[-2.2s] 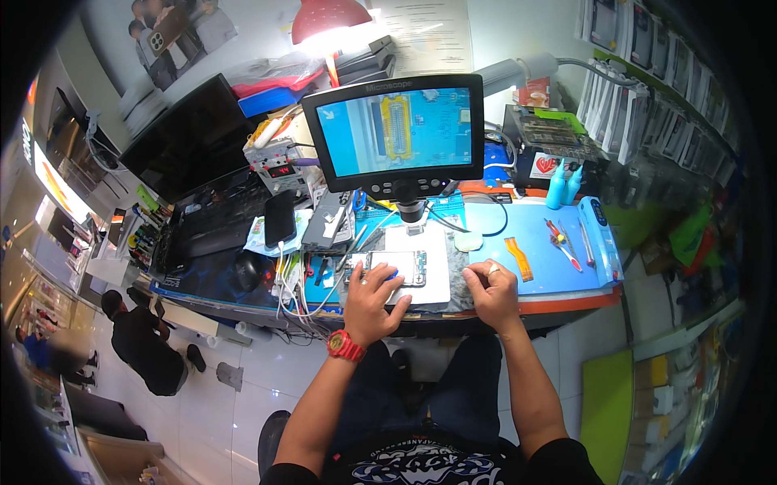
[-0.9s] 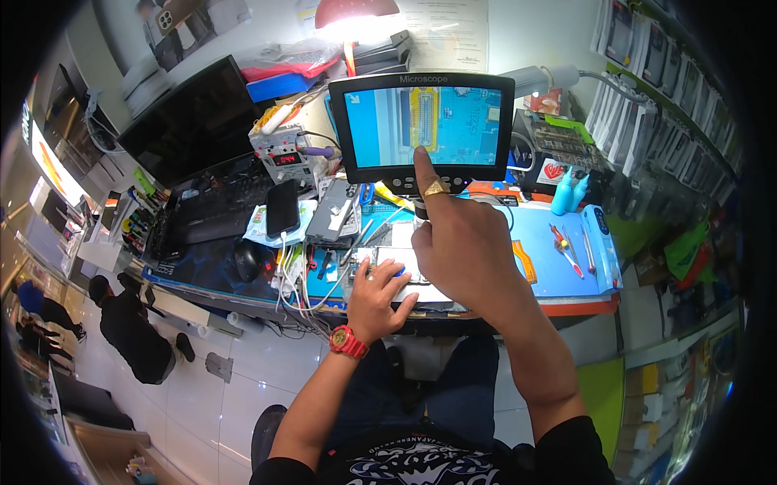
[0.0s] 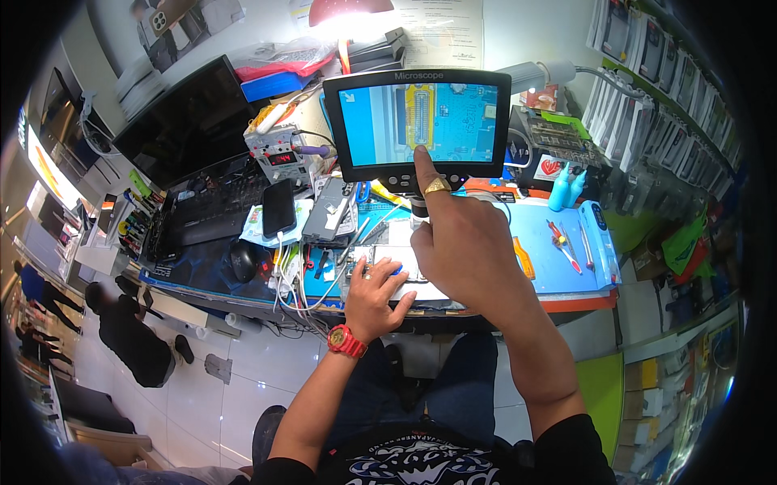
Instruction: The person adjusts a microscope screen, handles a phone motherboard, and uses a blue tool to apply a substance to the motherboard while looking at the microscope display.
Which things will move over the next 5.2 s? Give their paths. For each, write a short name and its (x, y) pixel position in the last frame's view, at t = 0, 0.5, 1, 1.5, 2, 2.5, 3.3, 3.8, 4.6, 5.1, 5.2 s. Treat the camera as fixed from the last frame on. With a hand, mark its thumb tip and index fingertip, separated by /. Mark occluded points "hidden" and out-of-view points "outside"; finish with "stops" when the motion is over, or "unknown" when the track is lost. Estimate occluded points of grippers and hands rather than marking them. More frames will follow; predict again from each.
orange flex ribbon cable: (523, 258) (523, 258) (523, 258) (523, 258) (523, 258) (523, 258) (518, 252) (466, 250) (433, 265) stops
right hand: (428, 230)/(425, 152) (427, 231)/(424, 153) (424, 226)/(421, 147) (429, 229)/(425, 150) (429, 225)/(424, 151) (425, 220)/(420, 151) (520, 264)/(535, 251) (469, 262)/(468, 264) (440, 265)/(440, 262) stops

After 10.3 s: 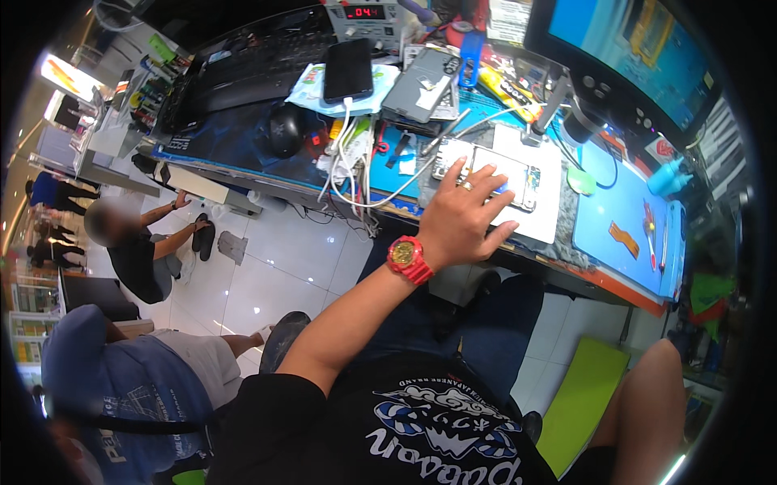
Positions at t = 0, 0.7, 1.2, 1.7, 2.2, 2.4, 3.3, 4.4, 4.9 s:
light blue squeeze bottle: (664, 178) (664, 178) (664, 178) (661, 171) (673, 180) (663, 195) (579, 197) (575, 194) (585, 193)
left hand: (511, 226)/(509, 196) (491, 219)/(496, 194) (487, 221)/(491, 194) (491, 219)/(496, 194) (496, 224)/(498, 197) stops
right hand: outside outside outside (650, 168)/(666, 182) (662, 173)/(673, 184) (663, 202)/(655, 192) (587, 195)/(590, 187) (583, 192)/(587, 184) (594, 195)/(595, 186)

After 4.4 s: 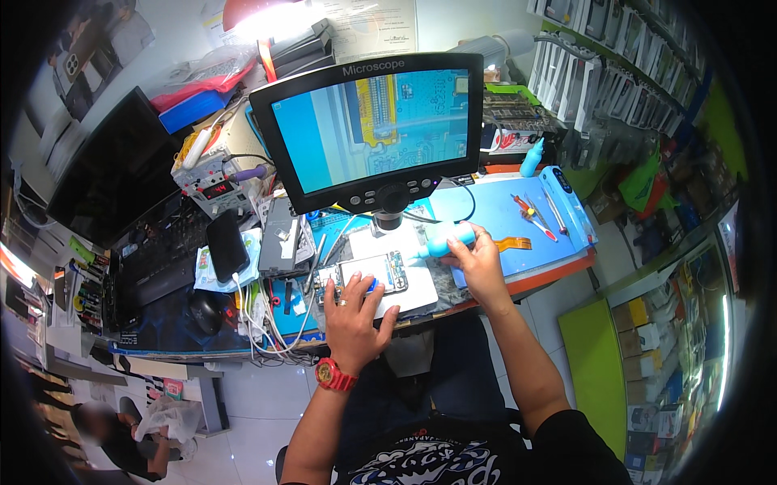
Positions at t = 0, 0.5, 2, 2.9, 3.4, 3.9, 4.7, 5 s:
light blue squeeze bottle: (447, 241) (454, 235) (500, 206) stops
small red and white brush: (534, 218) (534, 218) (536, 216) (409, 260) (406, 260) (402, 258) (402, 263) (410, 258)
right hand: (450, 237)/(454, 224) (460, 232)/(462, 220) (539, 228)/(541, 224) (413, 271)/(411, 265) (412, 267)/(412, 265) (408, 267)/(409, 264) (409, 265)/(410, 264) (414, 264)/(415, 261)

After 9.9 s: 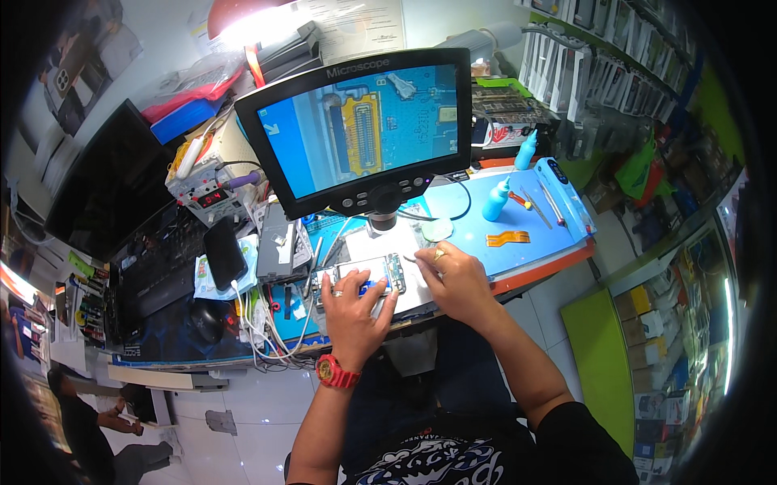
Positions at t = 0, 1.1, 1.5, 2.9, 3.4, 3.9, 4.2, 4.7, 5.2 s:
small red and white brush: (413, 261) (425, 268) (403, 270) (402, 264) (411, 268) (410, 267) (418, 268) (399, 260) (396, 259)
right hand: (422, 264)/(419, 259) (432, 271)/(429, 265) (414, 276)/(410, 268) (414, 272)/(404, 263) (418, 276)/(412, 267) (424, 267)/(417, 262) (434, 267)/(420, 258) (401, 267)/(404, 256) (399, 267)/(400, 257)

